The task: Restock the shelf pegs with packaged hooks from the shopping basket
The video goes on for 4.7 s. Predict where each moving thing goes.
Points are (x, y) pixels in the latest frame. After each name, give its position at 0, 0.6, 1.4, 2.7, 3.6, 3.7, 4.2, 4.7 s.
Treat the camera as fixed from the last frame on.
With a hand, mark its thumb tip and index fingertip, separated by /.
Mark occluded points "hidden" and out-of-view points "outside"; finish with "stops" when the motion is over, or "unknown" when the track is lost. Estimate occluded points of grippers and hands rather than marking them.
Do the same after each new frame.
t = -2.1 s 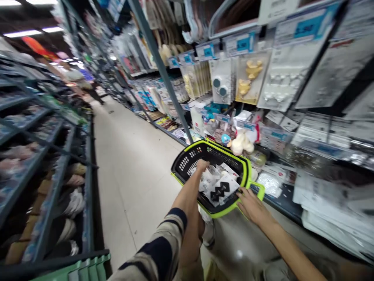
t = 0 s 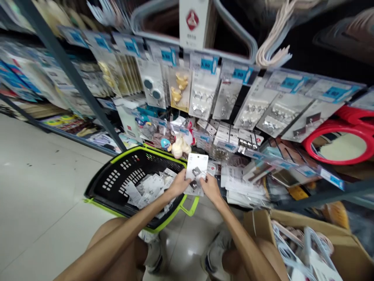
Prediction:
pack of two gray square hooks: (196, 174) (200, 173) (198, 168) (308, 137) (324, 135) (321, 132) (308, 126) (306, 128)
left hand: (193, 181)/(194, 175) (195, 173)/(194, 173) (195, 168)/(193, 167) (286, 154)/(278, 149) (330, 145)/(317, 150) (324, 142)/(313, 148) (303, 134)/(301, 138) outside
right hand: (203, 179)/(201, 181) (203, 178)/(200, 177) (204, 174)/(202, 171) (325, 160)/(324, 152) (349, 157)/(351, 148) (344, 154)/(345, 146) (327, 151)/(330, 145) outside

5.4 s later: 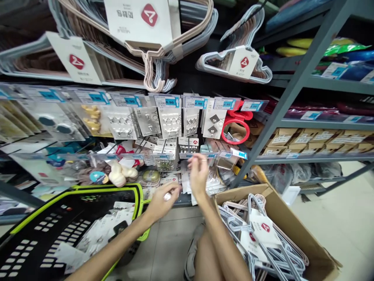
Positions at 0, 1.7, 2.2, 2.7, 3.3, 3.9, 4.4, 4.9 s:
pack of metal clips: hidden hidden hidden hidden (122, 210) (92, 209) (108, 215) (131, 187)
left hand: (179, 189)/(182, 191) (113, 222)/(117, 208) (113, 216)/(118, 213) (112, 220)/(117, 216) (112, 218)/(116, 213) (77, 191)/(77, 202) (97, 183)/(93, 201) (100, 183)/(124, 187)
right hand: (195, 160)/(191, 157) (130, 249)/(120, 239) (129, 249)/(119, 240) (128, 249)/(120, 239) (128, 249)/(121, 238) (140, 211)/(134, 209) (135, 193)/(127, 201) (148, 187)/(149, 186)

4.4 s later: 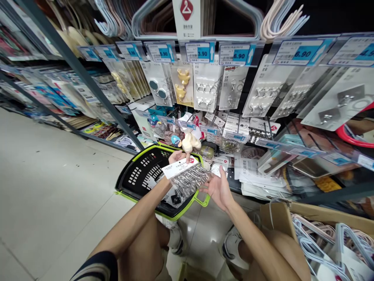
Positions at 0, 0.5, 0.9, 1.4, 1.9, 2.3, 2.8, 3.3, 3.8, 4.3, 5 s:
pack of metal clips: (187, 177) (206, 160) (208, 156) (208, 158) (219, 166) (251, 161) (264, 154) (261, 157) (260, 154) stops
left hand: (182, 147)/(178, 161) (184, 148)/(197, 157) (199, 159)/(199, 163) (199, 160)/(200, 161) (208, 169)/(208, 166) (215, 179)/(217, 174) (216, 183)/(219, 179) (221, 180)/(224, 178) (246, 166)/(245, 154) (247, 166)/(246, 154) (249, 165)/(251, 151)
right hand: (213, 168)/(203, 172) (224, 166)/(222, 165) (220, 165)/(221, 161) (217, 167)/(217, 164) (232, 164)/(232, 164) (264, 163)/(263, 162) (279, 154)/(278, 152) (277, 156)/(276, 151) (279, 152)/(275, 149) (279, 152)/(276, 150) (280, 154)/(280, 154)

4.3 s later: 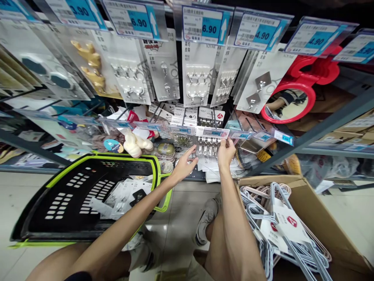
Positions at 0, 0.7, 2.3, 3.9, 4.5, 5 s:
pack of metal clips: (210, 143) (210, 140) (213, 127) (209, 130) stops
black shopping basket with green rim: (91, 199) (91, 199) (91, 199) (91, 199) (103, 203) (116, 199)
left hand: (198, 158)/(197, 145) (200, 156)/(200, 141) (220, 138)/(218, 127) (127, 243)/(130, 231) (141, 224)/(140, 224) (131, 199)/(129, 194)
right hand: (224, 138)/(223, 136) (224, 140)/(225, 139) (216, 140)/(218, 134) (169, 201)/(168, 195) (153, 207)/(158, 206) (156, 204)/(160, 206)

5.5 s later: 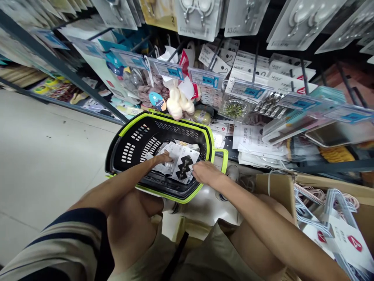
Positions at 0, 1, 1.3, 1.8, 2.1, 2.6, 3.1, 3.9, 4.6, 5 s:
white pack of six silver hooks: (171, 158) (179, 145) (194, 138) (198, 132) (197, 129) (197, 130) (197, 130) (193, 121) (204, 108) (202, 103)
black shopping basket with green rim: (161, 155) (151, 164) stops
left hand: (175, 162)/(172, 157) (173, 141)/(177, 140) (189, 134)/(192, 137) (188, 134)/(190, 134) (185, 131)/(189, 130) (187, 133)/(190, 132) (188, 133)/(189, 132) (180, 126)/(183, 125) (191, 136)/(195, 139) (188, 133)/(192, 136)
right hand: (194, 173)/(196, 174) (203, 142)/(203, 143) (208, 133)/(208, 139) (212, 129)/(210, 133) (209, 131)/(209, 136) (209, 132)/(210, 137) (209, 132)/(210, 137) (204, 136)/(203, 137) (215, 130)/(212, 126) (209, 135)/(207, 133)

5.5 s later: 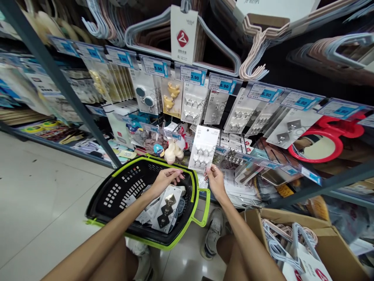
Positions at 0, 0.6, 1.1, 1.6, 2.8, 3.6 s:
white pack of six silver hooks: (203, 149) (219, 142) (267, 132) (272, 127) (272, 121) (271, 120)
left hand: (181, 172)/(183, 173) (184, 172)/(185, 172) (254, 147)/(249, 145) (263, 140)/(259, 144) (270, 123)/(266, 126) (238, 147)/(238, 154)
right hand: (207, 168)/(205, 167) (224, 164)/(221, 161) (267, 154)/(265, 148) (277, 149)/(275, 144) (303, 121)/(292, 122) (289, 137)/(282, 141)

